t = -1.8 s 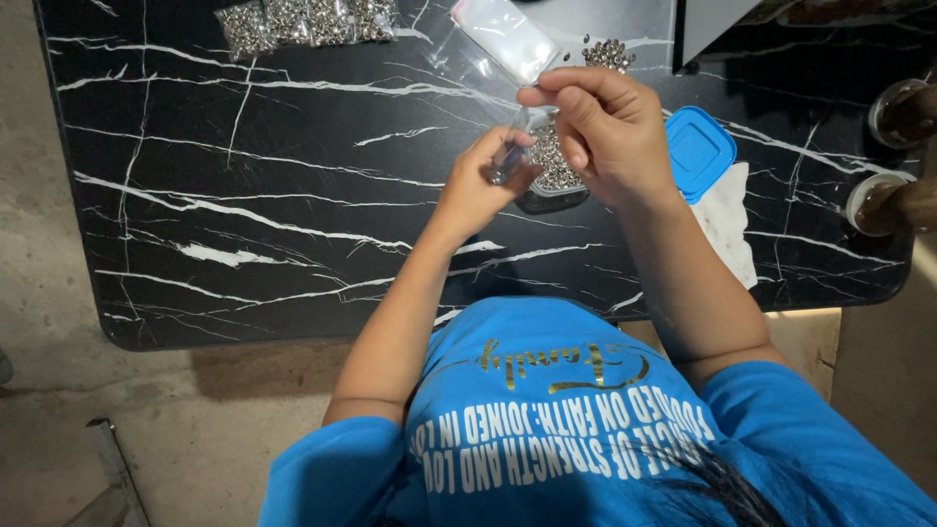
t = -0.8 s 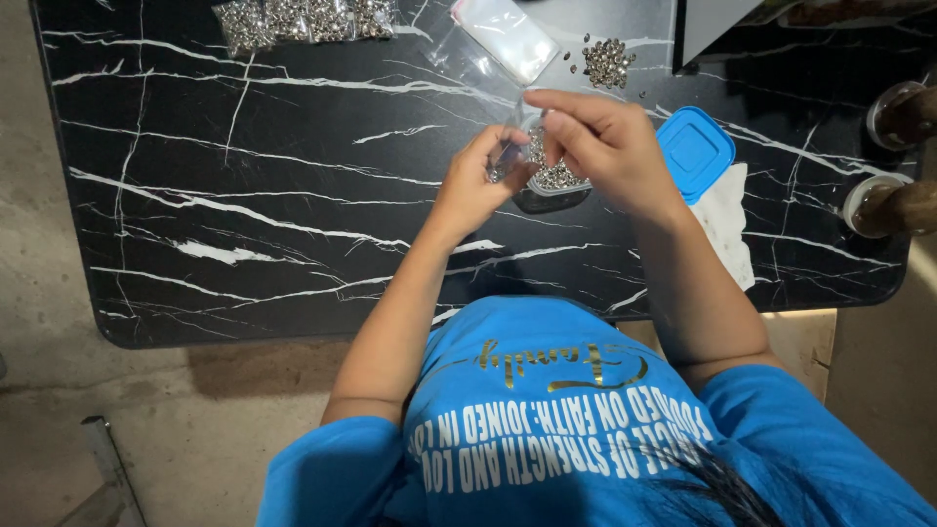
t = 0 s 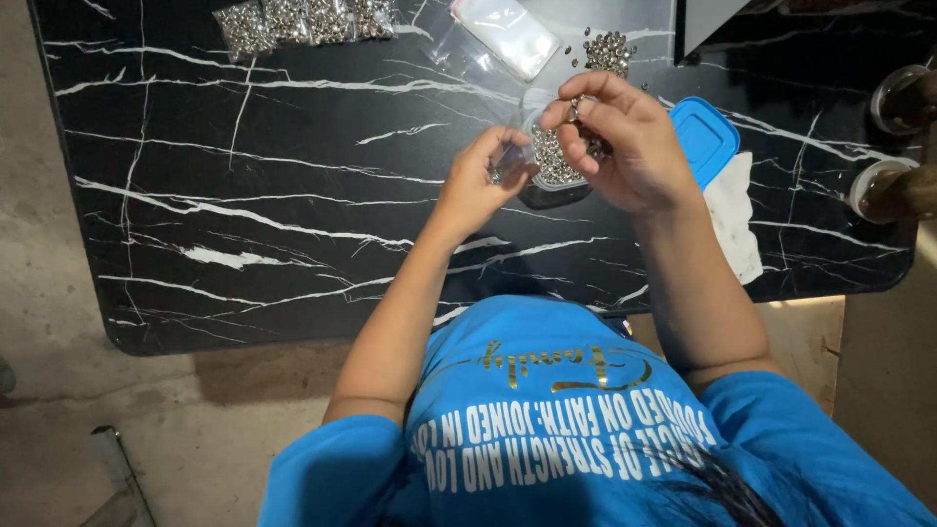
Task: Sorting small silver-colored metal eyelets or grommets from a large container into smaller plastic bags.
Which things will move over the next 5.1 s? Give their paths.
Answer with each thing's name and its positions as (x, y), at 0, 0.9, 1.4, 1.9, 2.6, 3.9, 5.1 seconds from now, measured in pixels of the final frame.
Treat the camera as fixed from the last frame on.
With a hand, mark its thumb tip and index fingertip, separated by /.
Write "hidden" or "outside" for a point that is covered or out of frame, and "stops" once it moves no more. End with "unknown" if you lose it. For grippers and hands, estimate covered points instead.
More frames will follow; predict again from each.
small clear plastic bag: (511, 154) (513, 156) (513, 154) (514, 155) (515, 154) (497, 141) (506, 147)
handful of silver eyelets: (590, 135) (606, 137) (614, 141) (588, 128) (608, 124) hidden (603, 128)
right hand: (584, 104)/(566, 90) (600, 110)/(581, 82) (627, 99)/(599, 124) (592, 124)/(571, 109) (633, 85)/(594, 107) (629, 90)/(606, 90) (600, 114)/(582, 80)

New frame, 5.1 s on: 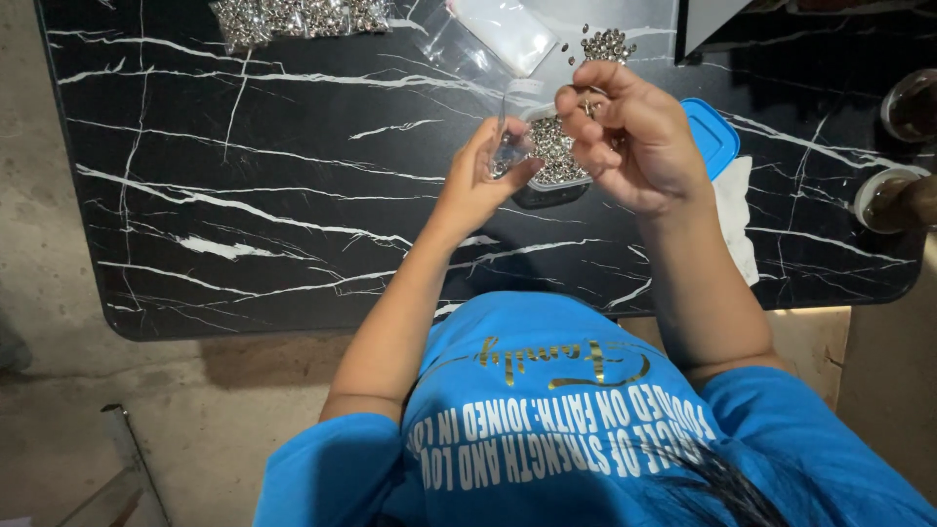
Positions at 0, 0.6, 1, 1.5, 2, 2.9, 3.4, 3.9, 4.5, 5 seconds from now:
handful of silver eyelets: (603, 124) (601, 122) (600, 120) hidden hidden (586, 112) (585, 110) (584, 108) hidden hidden
right hand: (600, 110)/(582, 76) (630, 82)/(598, 118) (617, 93)/(563, 87) (601, 96)/(585, 103) (581, 105)/(563, 101) (600, 97)/(584, 81) (546, 116)/(550, 120) (606, 86)/(565, 93) (624, 57)/(609, 71) (631, 49)/(625, 52)

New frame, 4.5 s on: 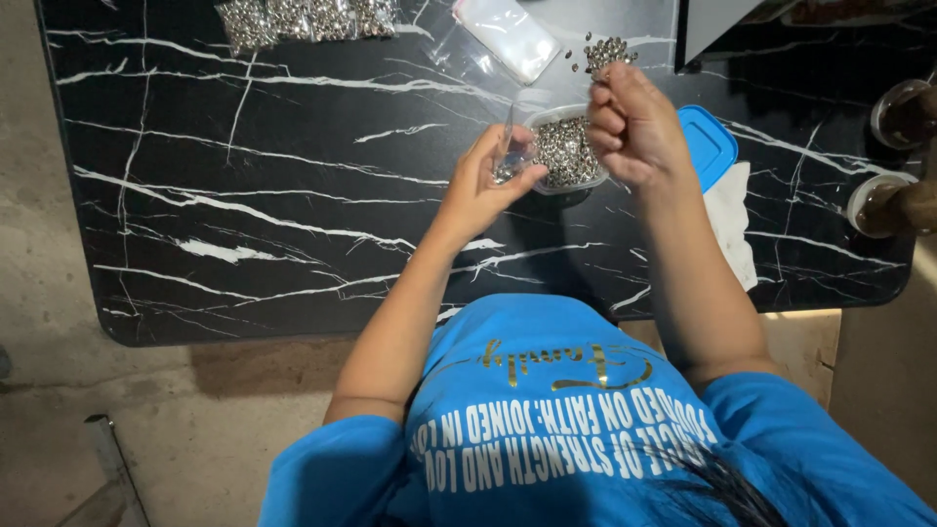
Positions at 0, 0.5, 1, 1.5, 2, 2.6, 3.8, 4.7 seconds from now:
handful of silver eyelets: hidden hidden (616, 125) (611, 131) (605, 138) (599, 98) (624, 112) hidden
right hand: (622, 62)/(607, 76) (627, 55)/(621, 57) (611, 74)/(602, 52) (569, 102)/(571, 99) (631, 63)/(593, 55) (615, 90)/(597, 72) (684, 57)/(663, 47) (642, 61)/(630, 58)

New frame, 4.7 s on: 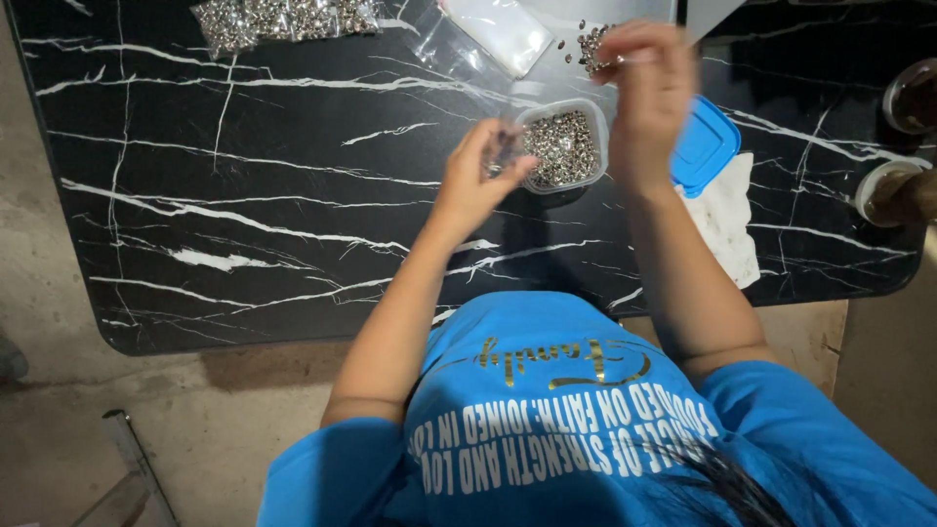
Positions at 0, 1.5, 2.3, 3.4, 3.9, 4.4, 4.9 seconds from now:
handful of silver eyelets: hidden (585, 128) (579, 111) (589, 134) (598, 133) (591, 125) (556, 126)
right hand: (631, 51)/(618, 48) (585, 100)/(583, 109) (558, 122)/(557, 124) (580, 110)/(567, 96) (597, 90)/(580, 117) (598, 90)/(575, 107) (566, 124)/(545, 105)

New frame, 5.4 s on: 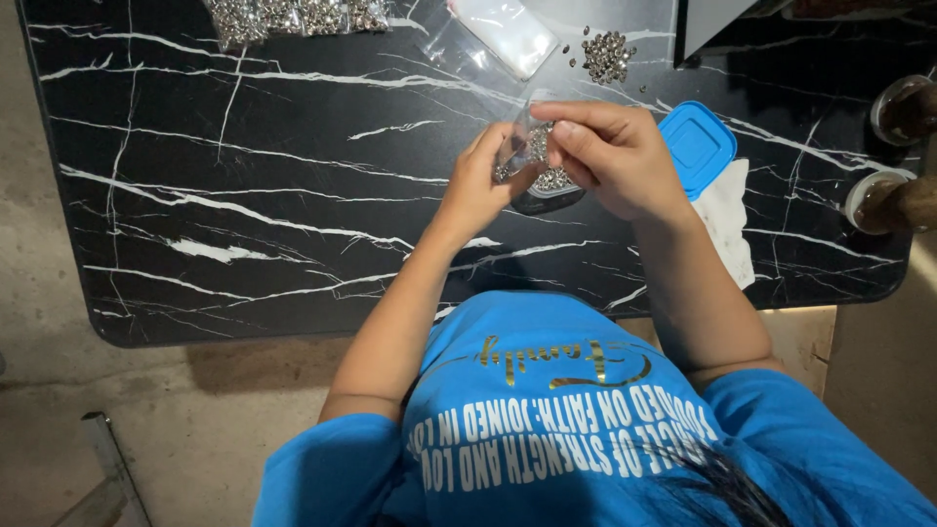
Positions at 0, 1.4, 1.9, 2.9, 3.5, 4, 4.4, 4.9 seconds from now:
handful of silver eyelets: hidden (570, 122) (576, 121) (589, 120) (574, 115) (571, 123) (594, 114) (589, 137)
left hand: (543, 169)/(523, 137) (538, 173)/(518, 140) (545, 171)/(522, 139) (537, 166)/(519, 129) (541, 174)/(528, 135) (542, 176)/(527, 138) (548, 184)/(537, 138) (552, 191)/(544, 141)
right hand: (564, 132)/(540, 111) (585, 109)/(562, 102) (556, 132)/(538, 121) (602, 103)/(583, 107) (561, 123)/(553, 111) (579, 109)/(553, 94) (607, 108)/(600, 97) (553, 150)/(559, 144)

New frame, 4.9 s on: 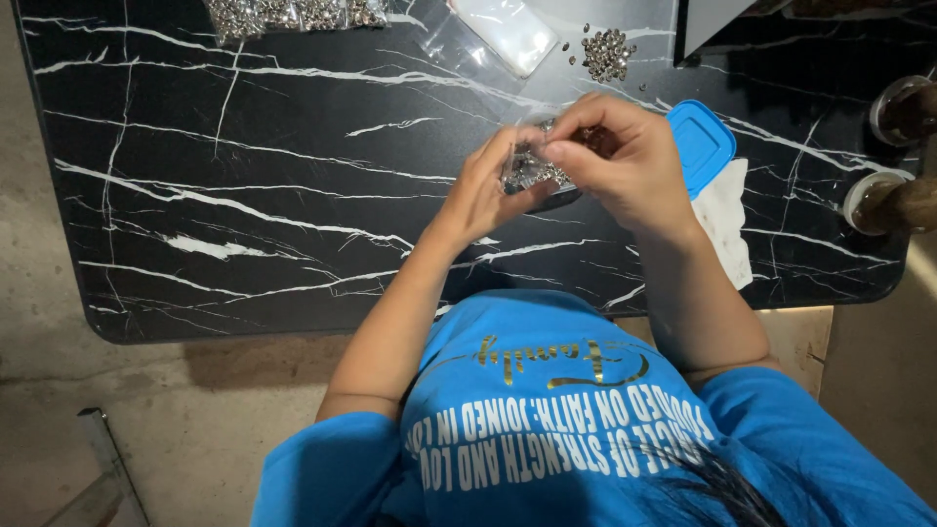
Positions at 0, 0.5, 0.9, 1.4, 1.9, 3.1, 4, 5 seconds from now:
small clear plastic bag: (524, 162) (518, 159) (518, 161) (519, 161) (511, 156) (509, 145) stops
handful of silver eyelets: (591, 138) (603, 133) (609, 129) (603, 129) (599, 129) (598, 118) (565, 112) hidden
left hand: (552, 191)/(545, 141) (548, 187)/(532, 133) (540, 188)/(535, 136) (543, 191)/(538, 136) (529, 171)/(522, 131) (523, 158)/(518, 122) (530, 161)/(529, 119) (526, 160)/(527, 114)
right hand: (555, 150)/(560, 145) (604, 106)/(575, 78) (620, 100)/(603, 105) (594, 111)/(586, 116) (594, 90)/(566, 75) (601, 97)/(582, 67) (582, 92)/(558, 100) (613, 89)/(603, 76)

